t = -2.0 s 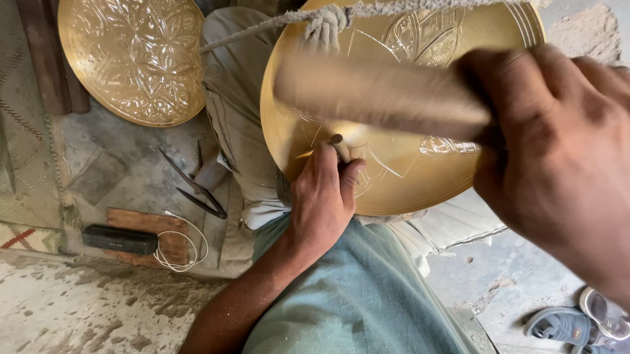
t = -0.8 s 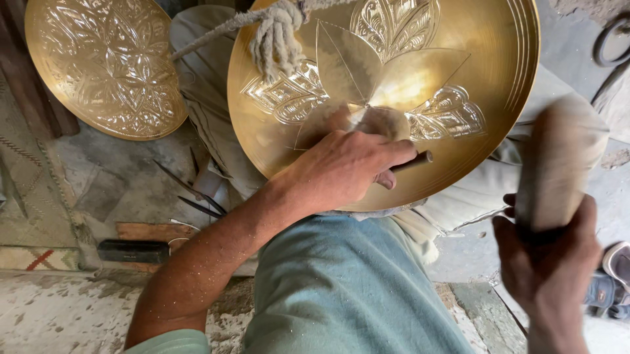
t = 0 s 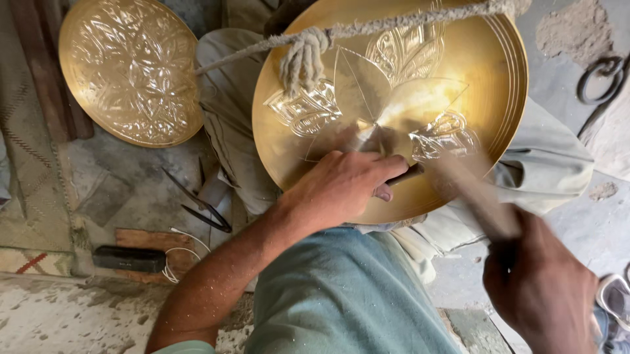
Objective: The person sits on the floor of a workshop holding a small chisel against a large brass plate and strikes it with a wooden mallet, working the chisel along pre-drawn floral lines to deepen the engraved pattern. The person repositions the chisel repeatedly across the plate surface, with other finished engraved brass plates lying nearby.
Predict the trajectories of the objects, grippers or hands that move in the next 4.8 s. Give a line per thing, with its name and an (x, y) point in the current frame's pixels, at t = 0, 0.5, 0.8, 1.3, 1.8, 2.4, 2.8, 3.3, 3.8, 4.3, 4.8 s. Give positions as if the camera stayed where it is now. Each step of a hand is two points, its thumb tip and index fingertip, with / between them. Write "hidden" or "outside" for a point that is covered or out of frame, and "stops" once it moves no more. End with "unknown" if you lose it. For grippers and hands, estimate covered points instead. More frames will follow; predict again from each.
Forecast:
wooden mallet: (482, 206) (534, 160) (434, 89) (433, 111) (490, 135) (502, 213) (468, 220) (531, 179) (446, 147) (435, 150) (550, 173)
small metal chisel: (402, 175) (346, 161) (338, 166) (335, 162) (377, 162) (404, 176) (405, 177) (340, 160) (349, 171) (336, 170) (366, 156)
left hand: (383, 186)/(392, 174) (369, 173)/(346, 167) (360, 175)/(339, 171) (357, 175)/(335, 175) (381, 185)/(374, 162) (378, 188)/(394, 178) (381, 186)/(401, 174) (358, 178)/(338, 162) (362, 182)/(343, 169) (352, 180)/(333, 156) (371, 176)/(362, 151)
right hand: (501, 250)/(519, 216) (524, 203)/(564, 154) (494, 141)/(504, 86) (471, 74)/(458, 50) (527, 193)/(538, 147) (489, 252)/(523, 220) (474, 268)/(494, 220) (513, 225)/(556, 182) (523, 164)/(495, 122) (489, 141)/(452, 105) (537, 220)/(574, 167)

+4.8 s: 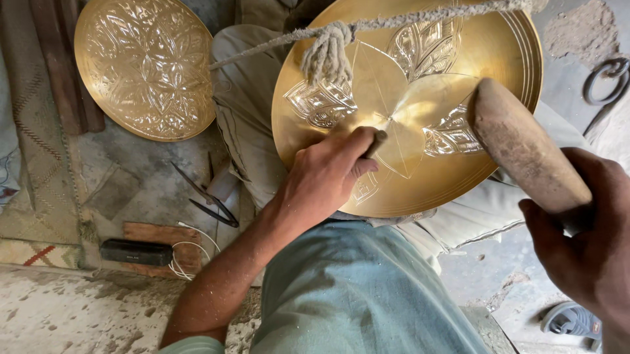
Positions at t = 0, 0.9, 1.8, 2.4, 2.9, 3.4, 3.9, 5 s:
wooden mallet: (539, 162) (434, 109) (484, 103) (488, 168) (528, 180) (461, 94) (408, 92) (496, 179)
small metal chisel: (373, 146) (343, 144) (352, 143) (392, 151) (410, 159) (361, 142) (336, 150) (411, 154)
left hand: (377, 164)/(369, 141) (359, 156)/(340, 145) (369, 157)/(352, 144) (386, 167)/(385, 148) (393, 169)/(409, 152) (371, 161)/(355, 148) (354, 163)/(335, 159) (397, 167)/(407, 151)
right hand: (526, 205)/(560, 156) (490, 141)/(479, 88) (525, 143)/(525, 87) (521, 202)/(521, 156) (495, 215)/(534, 191) (504, 144)/(507, 97) (480, 124)/(466, 81) (503, 216)/(527, 176)

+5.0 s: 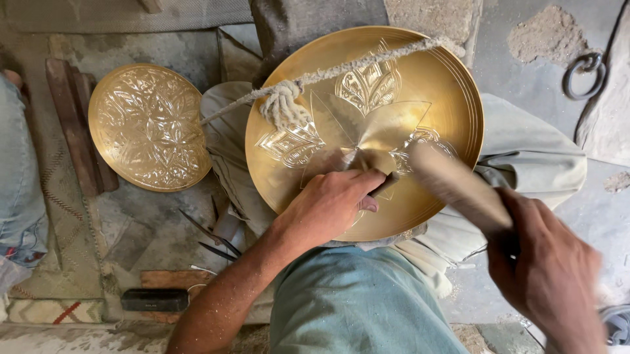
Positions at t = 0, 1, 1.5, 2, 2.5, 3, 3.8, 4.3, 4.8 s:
wooden mallet: (472, 199) (481, 258) (408, 301) (408, 301) (429, 272) (441, 257) (366, 173) (384, 191) (376, 165)
small metal chisel: (382, 186) (259, 111) (263, 68) (267, 37) (188, 184) (307, 205) (311, 199) stops
large partly engraved brass plate: (362, 136) (362, 136) (358, 147) (315, 152) (333, 157) stops
left hand: (371, 200)/(378, 183) (301, 117)/(265, 105) unknown
right hand: (488, 235)/(503, 192) (488, 247)/(534, 226) (479, 147)/(468, 156) (390, 131)/(394, 133) (386, 212)/(394, 190) (428, 286)/(454, 259) (458, 202)/(426, 163) (471, 211)/(426, 163) (464, 201)/(418, 168)

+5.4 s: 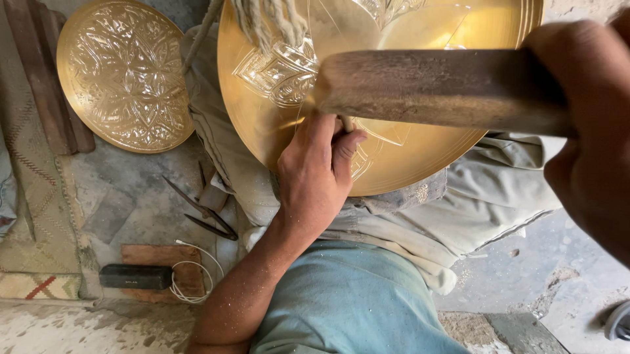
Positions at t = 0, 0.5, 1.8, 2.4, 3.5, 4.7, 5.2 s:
wooden mallet: (468, 90) (498, 109) (523, 119) (508, 121) (488, 74) (493, 129) (496, 97)
small metal chisel: (345, 123) (376, 122) (401, 111) (396, 117) (345, 109) (385, 119) (381, 112)
left hand: (362, 132)/(342, 117) (382, 138)/(379, 105) (387, 133)/(404, 97) (378, 135)/(402, 102) (361, 127)/(346, 109) (381, 133)/(388, 105) (379, 132)/(378, 101)
right hand: (582, 103)/(527, 45) (588, 139)/(554, 79) (554, 136)/(545, 89) (545, 147)/(530, 103) (549, 121)/(530, 72) (551, 153)/(531, 95) (557, 139)/(533, 76)

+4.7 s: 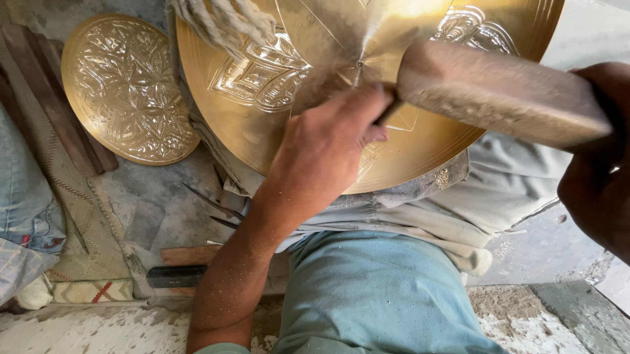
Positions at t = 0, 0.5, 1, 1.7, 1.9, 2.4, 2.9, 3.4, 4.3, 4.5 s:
wooden mallet: (522, 100) (523, 62) (462, 49) outside (617, 170) (629, 135) outside outside outside (599, 27)
small metal chisel: (388, 110) (382, 103) (351, 105) (177, 133) (201, 130) (225, 176) (411, 48) (395, 53) (418, 73) (421, 78)
large partly engraved brass plate: (364, 51) (364, 51) (364, 51) (363, 35) (373, 43) (375, 32) stops
left hand: (385, 125)/(388, 94) (382, 126)/(376, 91) (363, 129)/(349, 91) (220, 142)/(184, 130) (236, 138)/(206, 128) (266, 175)/(233, 160) (419, 81)/(410, 31) (409, 81)/(396, 52) (413, 100)/(417, 62) (412, 103)/(422, 65)
right hand: (599, 124)/(568, 56) (606, 107)/(569, 32) (584, 99)/(542, 23) (590, 131)/(604, 119) (579, 156)/(603, 148) (567, 154)/(591, 149) (577, 151)/(611, 136) outside outside (607, 86)/outside

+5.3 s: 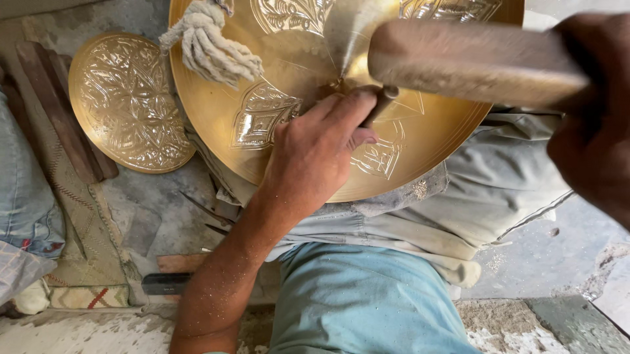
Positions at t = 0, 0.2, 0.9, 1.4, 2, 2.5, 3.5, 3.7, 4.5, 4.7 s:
wooden mallet: (497, 67) (489, 69) (530, 17) outside (387, 69) (455, 61) outside outside (577, 6) (559, 36)
small metal chisel: (378, 107) (372, 113) (353, 86) (403, 78) (345, 161) (343, 103) (308, 126) (323, 117) (394, 93) (388, 97)
left hand: (377, 130)/(373, 95) (376, 134)/(369, 95) (367, 107)/(344, 65) (393, 101)/(398, 62) (361, 125)/(347, 129) (364, 116)/(342, 90) (336, 122)/(316, 119) (346, 119)/(326, 115) (388, 114)/(392, 74) (382, 122)/(384, 82)
right hand: (535, 94)/(555, 24) (534, 90)/(545, 24) outside outside (533, 28)/outside (451, 93)/(481, 44) (541, 28)/outside (553, 30)/outside (590, 64)/(574, 9) (594, 70)/(572, 18)

